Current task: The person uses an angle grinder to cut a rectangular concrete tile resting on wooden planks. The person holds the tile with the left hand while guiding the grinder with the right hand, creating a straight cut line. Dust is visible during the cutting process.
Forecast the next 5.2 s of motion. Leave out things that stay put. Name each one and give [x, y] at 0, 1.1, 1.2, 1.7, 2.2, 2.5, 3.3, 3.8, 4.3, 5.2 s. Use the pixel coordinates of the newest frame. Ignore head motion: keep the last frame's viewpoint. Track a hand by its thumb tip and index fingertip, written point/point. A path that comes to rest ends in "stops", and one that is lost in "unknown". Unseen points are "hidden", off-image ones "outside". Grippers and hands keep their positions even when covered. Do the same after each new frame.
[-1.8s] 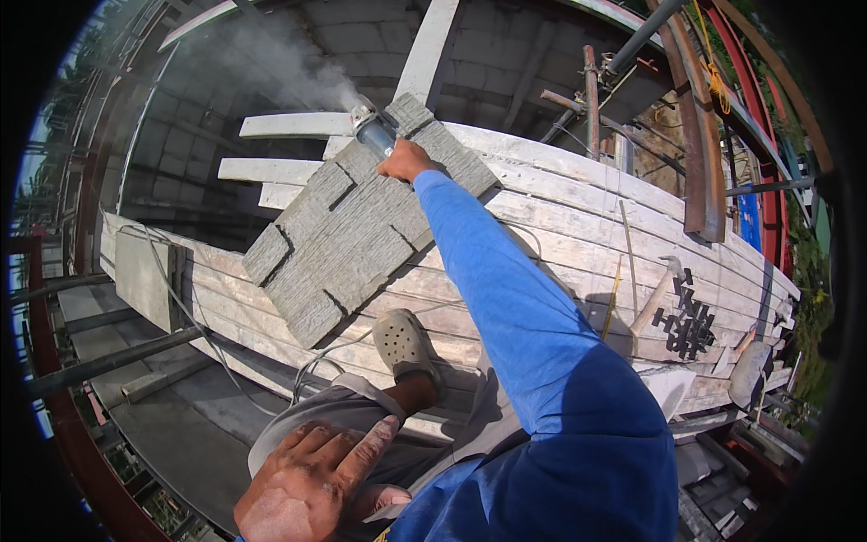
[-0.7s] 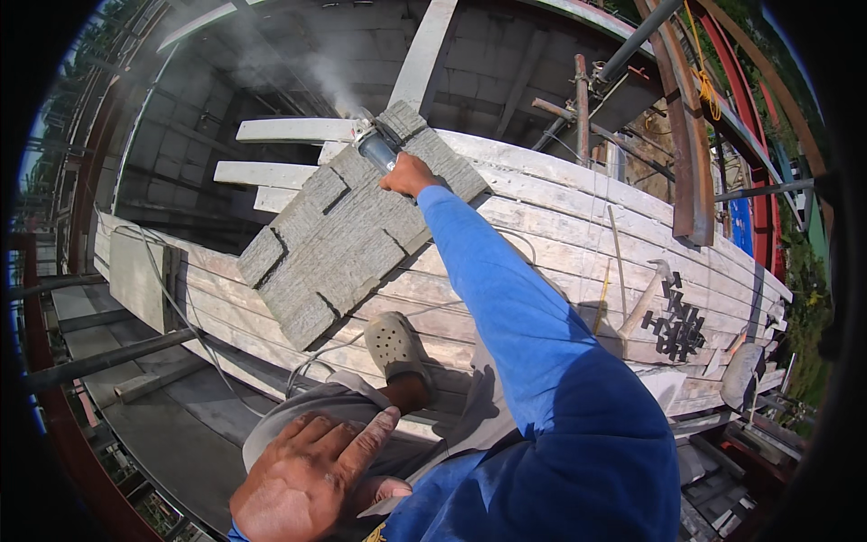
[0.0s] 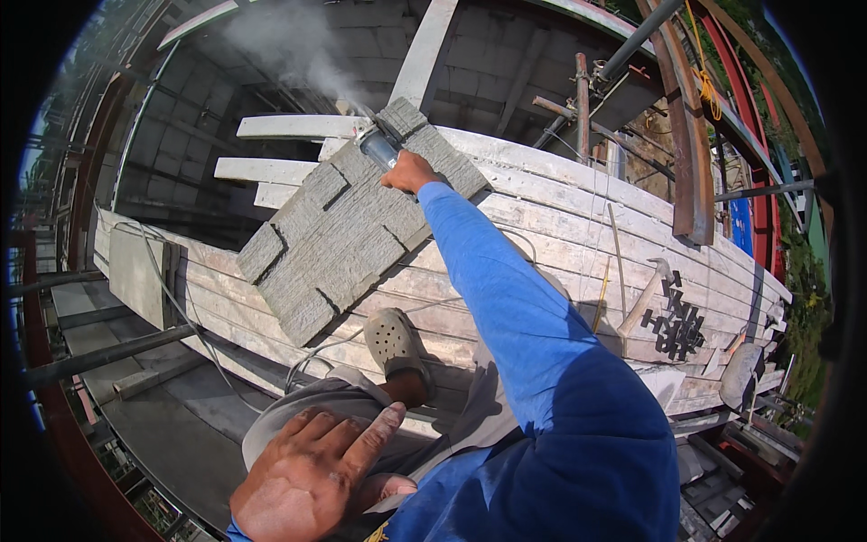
angle grinder: [378, 146] [382, 151] [385, 150] [384, 151] [386, 154] [387, 154] [391, 159] [361, 130] [486, 176] [458, 199]
left hand: [425, 486]/[394, 404] [429, 488]/[401, 405] [427, 485]/[398, 403] [438, 489]/[409, 403] [431, 490]/[406, 405] [430, 490]/[408, 403] [428, 494]/[409, 407] [418, 480]/[413, 412] outside outside
right hand: [386, 183]/[402, 163] [392, 190]/[408, 170] [393, 191]/[409, 170] [394, 190]/[408, 171] [396, 193]/[412, 173] [395, 193]/[411, 173] [399, 197]/[415, 176] [378, 177]/[396, 150] [499, 221]/[514, 186] [470, 238]/[484, 202]

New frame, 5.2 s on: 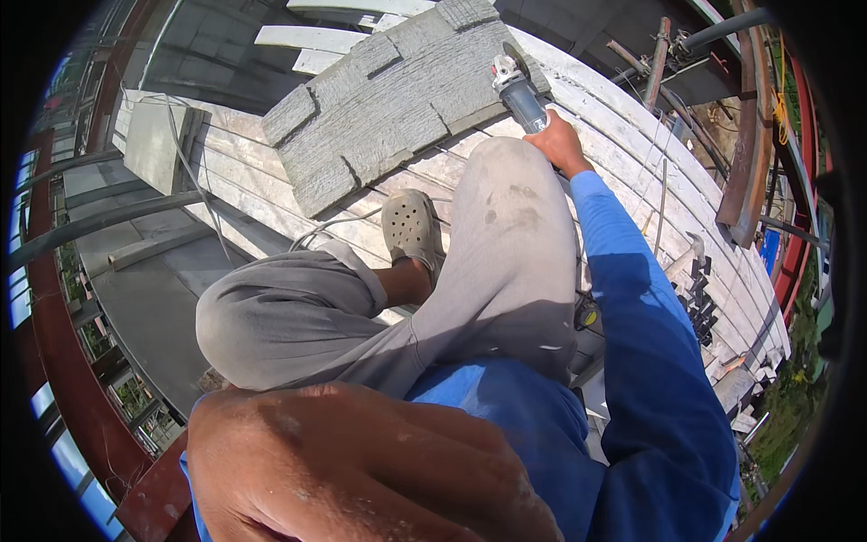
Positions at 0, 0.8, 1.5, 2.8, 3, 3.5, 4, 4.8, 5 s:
angle grinder: [519, 95] [514, 79] [514, 80] [514, 76] [515, 77] [516, 81] [520, 88] [523, 95] [524, 95]

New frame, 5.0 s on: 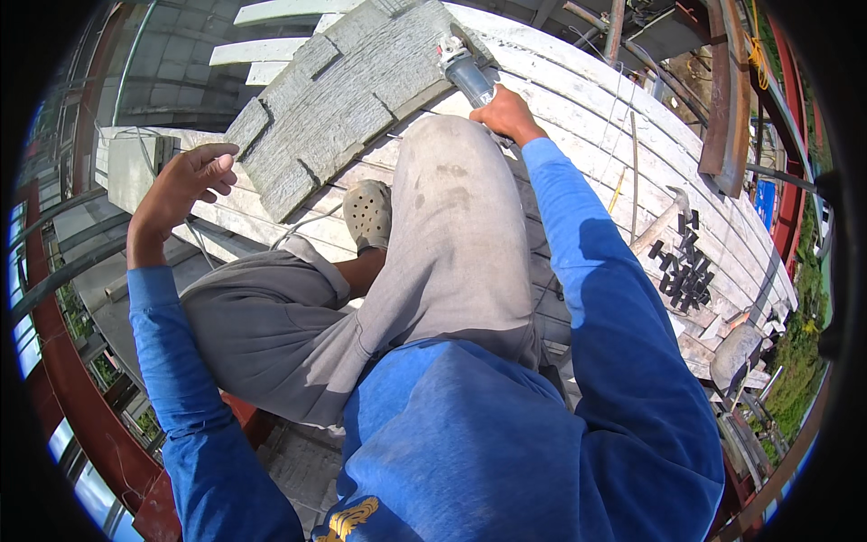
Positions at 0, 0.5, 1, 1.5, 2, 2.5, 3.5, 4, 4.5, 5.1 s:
angle grinder: [465, 72] [463, 72] [467, 76] [470, 82] [467, 79] [468, 79] [439, 63] [446, 62] stops
left hand: [233, 153]/[234, 152] [236, 151]/[237, 151] [235, 154]/[236, 154] [235, 154]/[236, 153] [236, 153]/[237, 153] [240, 149]/[240, 148] [229, 161]/[230, 158] [229, 164]/[229, 159] [376, 376]/[396, 290] outside/[486, 520]
right hand: [475, 118]/[496, 94] [476, 119]/[495, 95] [476, 122]/[497, 98] [474, 127]/[501, 100] [477, 121]/[497, 101] [472, 124]/[496, 102] [451, 108]/[473, 82] [456, 105]/[479, 83] [457, 104]/[477, 83] [462, 108]/[484, 82]

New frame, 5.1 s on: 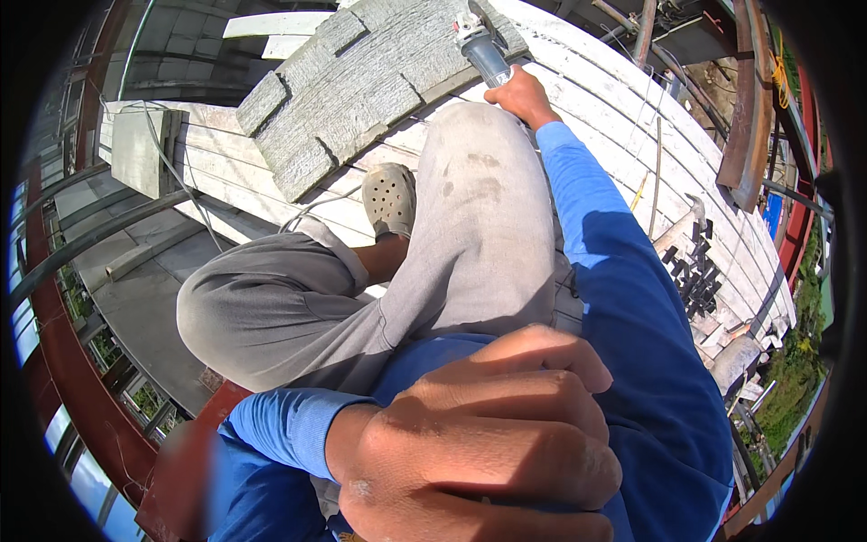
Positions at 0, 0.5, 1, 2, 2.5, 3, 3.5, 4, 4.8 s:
angle grinder: [481, 51] [483, 51] [489, 55] [489, 59] [489, 60] [491, 61] [493, 67] stops
left hand: outside/[576, 537] outside/[565, 530] [403, 239]/[378, 143] [230, 112]/[224, 98] [219, 113]/[215, 100] [217, 118]/[215, 105] [220, 118]/[217, 107] stops
right hand: [493, 96]/[516, 72] [492, 96]/[511, 76] [495, 100]/[517, 80] [494, 104]/[515, 83] [495, 106]/[517, 85] [494, 107]/[519, 87] [494, 113]/[524, 90] stops

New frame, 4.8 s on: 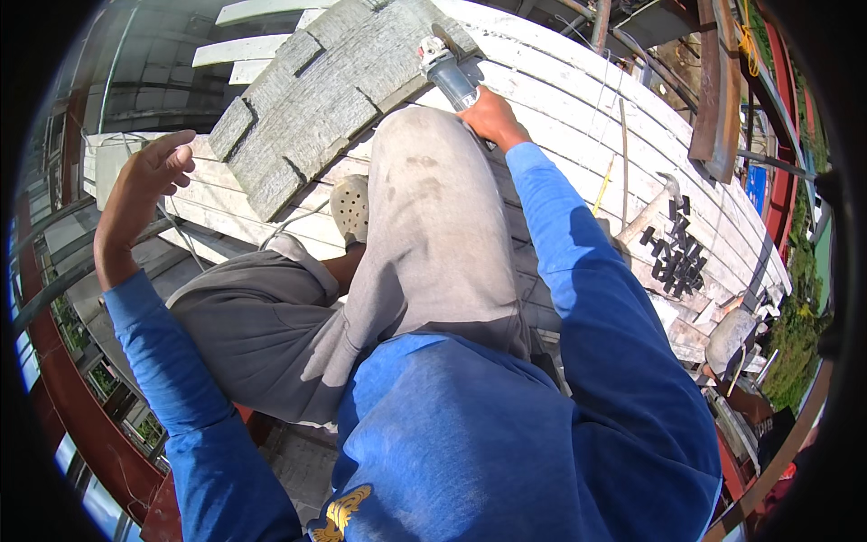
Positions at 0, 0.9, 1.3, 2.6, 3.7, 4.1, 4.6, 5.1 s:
angle grinder: [447, 75] [447, 75] [449, 73] [423, 52] [425, 58] [428, 61] stops
right hand: [452, 117]/[479, 95] [453, 117]/[476, 96] [451, 118]/[480, 93] [433, 95]/[453, 74] [436, 100]/[457, 80] [438, 105]/[460, 83] stops

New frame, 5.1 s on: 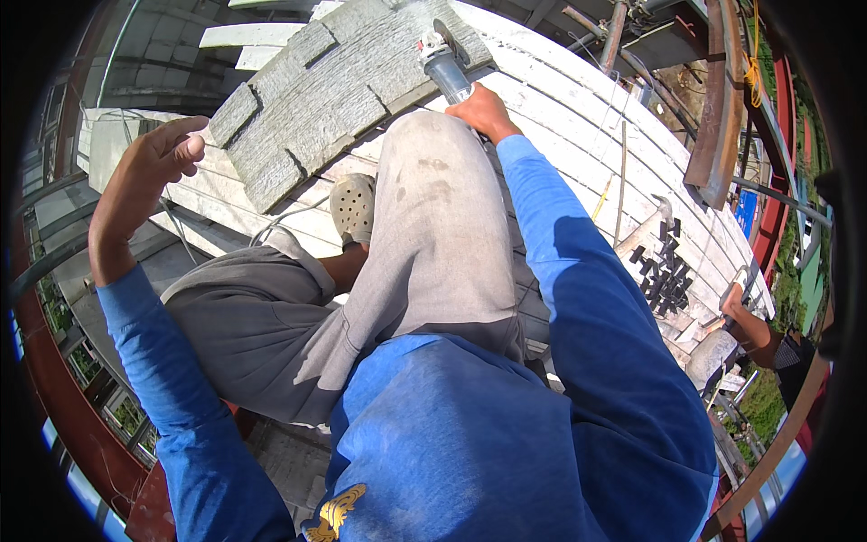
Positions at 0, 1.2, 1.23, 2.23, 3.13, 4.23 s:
angle grinder: [444, 69] [452, 80] [452, 79] [452, 80] [456, 85] [430, 66]
right hand: [447, 114]/[472, 93] [451, 122]/[476, 104] [451, 122]/[476, 103] [451, 123]/[477, 104] [469, 123]/[483, 111] [436, 112]/[460, 87]

